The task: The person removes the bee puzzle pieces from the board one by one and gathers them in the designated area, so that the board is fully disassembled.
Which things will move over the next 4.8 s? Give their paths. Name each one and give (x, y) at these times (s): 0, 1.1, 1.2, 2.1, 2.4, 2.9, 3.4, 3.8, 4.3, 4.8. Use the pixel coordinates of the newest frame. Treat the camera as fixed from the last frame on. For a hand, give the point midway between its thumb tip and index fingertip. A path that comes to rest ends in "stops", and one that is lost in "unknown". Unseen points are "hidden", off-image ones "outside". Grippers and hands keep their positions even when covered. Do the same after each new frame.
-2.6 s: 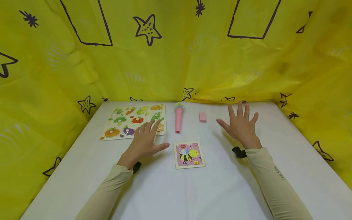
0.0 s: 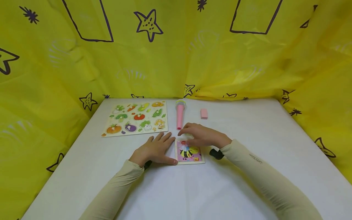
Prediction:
pink jigsaw corner piece: (180, 144) (180, 144) (180, 144) (180, 144) (181, 143) (181, 143) (181, 143) (179, 142) (183, 138) (195, 131)
right hand: (185, 141) (183, 146) (183, 146) (184, 145) (183, 145) (183, 144) (182, 142) (183, 140) (187, 136) (199, 128)

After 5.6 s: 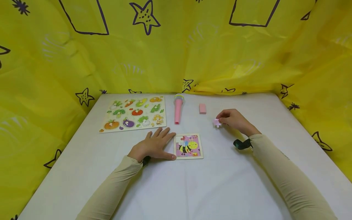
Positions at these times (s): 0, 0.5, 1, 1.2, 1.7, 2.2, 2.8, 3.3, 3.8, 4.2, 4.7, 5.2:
pink jigsaw corner piece: (217, 123) (226, 122) (226, 122) (226, 122) (227, 121) (227, 121) hidden hidden (227, 122) stops
right hand: (221, 120) (229, 119) (230, 120) (230, 120) (232, 119) (231, 119) (224, 118) (212, 121) (199, 128) (189, 135) (186, 141) (187, 142)

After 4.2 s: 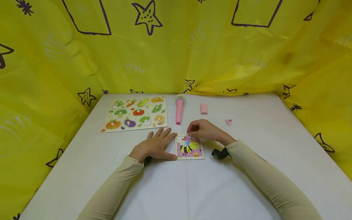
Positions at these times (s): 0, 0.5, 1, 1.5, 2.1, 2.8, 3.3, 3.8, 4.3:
pink and red jigsaw edge piece: (187, 139) (187, 139) (187, 139) (187, 139) (187, 139) (187, 138) (187, 137) (193, 133) (218, 127)
right hand: (191, 135) (188, 141) (188, 142) (188, 143) (187, 141) (188, 139) (191, 137) (197, 132) (222, 127)

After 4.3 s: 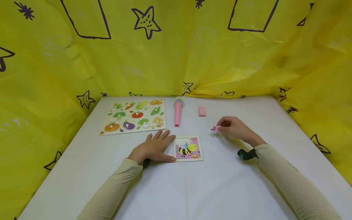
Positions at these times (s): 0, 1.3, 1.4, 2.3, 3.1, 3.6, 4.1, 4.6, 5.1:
pink and red jigsaw edge piece: (216, 129) (239, 122) (238, 122) (237, 124) stops
right hand: (220, 128) (242, 121) (241, 122) (241, 124) (240, 123) (240, 123) (239, 122) (229, 117) (206, 126)

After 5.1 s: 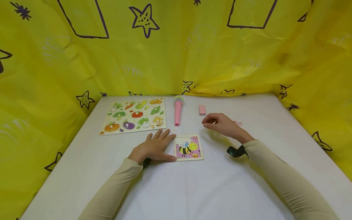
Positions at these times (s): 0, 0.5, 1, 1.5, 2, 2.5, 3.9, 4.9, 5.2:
pink and yellow jigsaw corner piece: (194, 139) (194, 139) (194, 141) (194, 140) (194, 140) (193, 139) (193, 139) (199, 136) (207, 133)
right hand: (206, 125) (195, 138) (195, 143) (195, 144) (195, 143) (194, 141) (196, 139) (203, 135) (210, 132)

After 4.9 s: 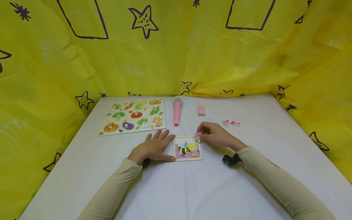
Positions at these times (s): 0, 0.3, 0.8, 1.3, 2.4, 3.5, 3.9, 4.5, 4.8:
pink and yellow jigsaw corner piece: (198, 136) (206, 133) (230, 122) (251, 117) (246, 122) stops
right hand: (202, 135) (209, 132) (234, 120) (254, 114) (250, 119) (250, 122) (249, 122) (248, 121) (248, 119)

